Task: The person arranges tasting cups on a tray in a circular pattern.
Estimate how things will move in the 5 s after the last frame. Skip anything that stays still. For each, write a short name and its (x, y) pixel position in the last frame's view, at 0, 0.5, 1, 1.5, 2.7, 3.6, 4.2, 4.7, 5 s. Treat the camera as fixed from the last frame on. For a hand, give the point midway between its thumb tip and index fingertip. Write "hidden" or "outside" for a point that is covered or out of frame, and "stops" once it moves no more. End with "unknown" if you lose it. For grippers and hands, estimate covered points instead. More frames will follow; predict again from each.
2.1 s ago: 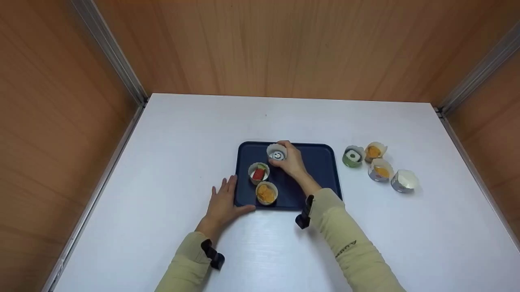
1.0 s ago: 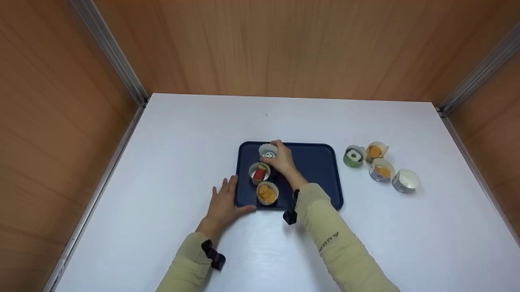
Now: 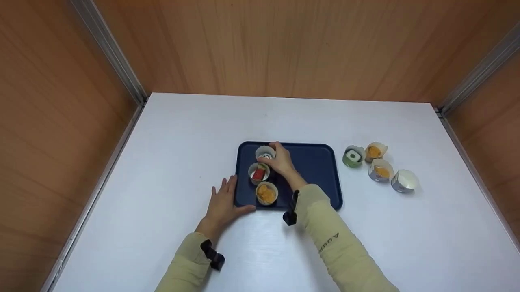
right hand: (260, 151) (260, 152) (263, 153) (276, 152) (326, 171) (375, 185) (400, 185) (405, 183) (406, 182)

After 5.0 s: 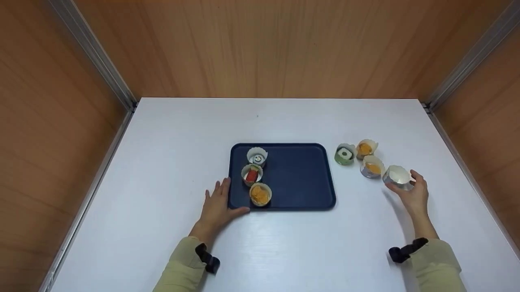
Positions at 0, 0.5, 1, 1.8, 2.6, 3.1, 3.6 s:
paper cup with white filling: (396, 177) (396, 176) (396, 176) (400, 180) (392, 178) (370, 173) (347, 169)
right hand: (397, 177) (396, 178) (396, 176) (398, 179) (391, 179) (368, 176) (345, 171)

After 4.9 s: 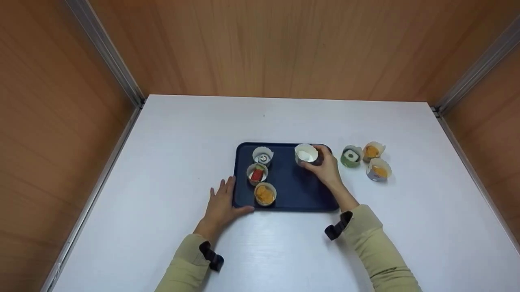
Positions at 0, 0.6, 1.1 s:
paper cup with white filling: (306, 155) (292, 148) (285, 145)
right hand: (303, 155) (289, 149) (281, 145)

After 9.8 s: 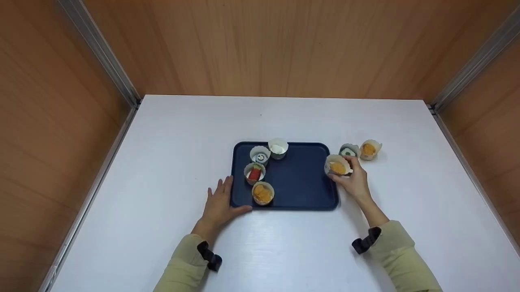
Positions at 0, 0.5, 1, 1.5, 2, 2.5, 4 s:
pale lilac paper cup with orange food: (336, 166) (324, 163) (313, 160) (305, 157) (300, 157) stops
right hand: (332, 167) (319, 163) (308, 160) (301, 157) (296, 156) (294, 156) (316, 161)

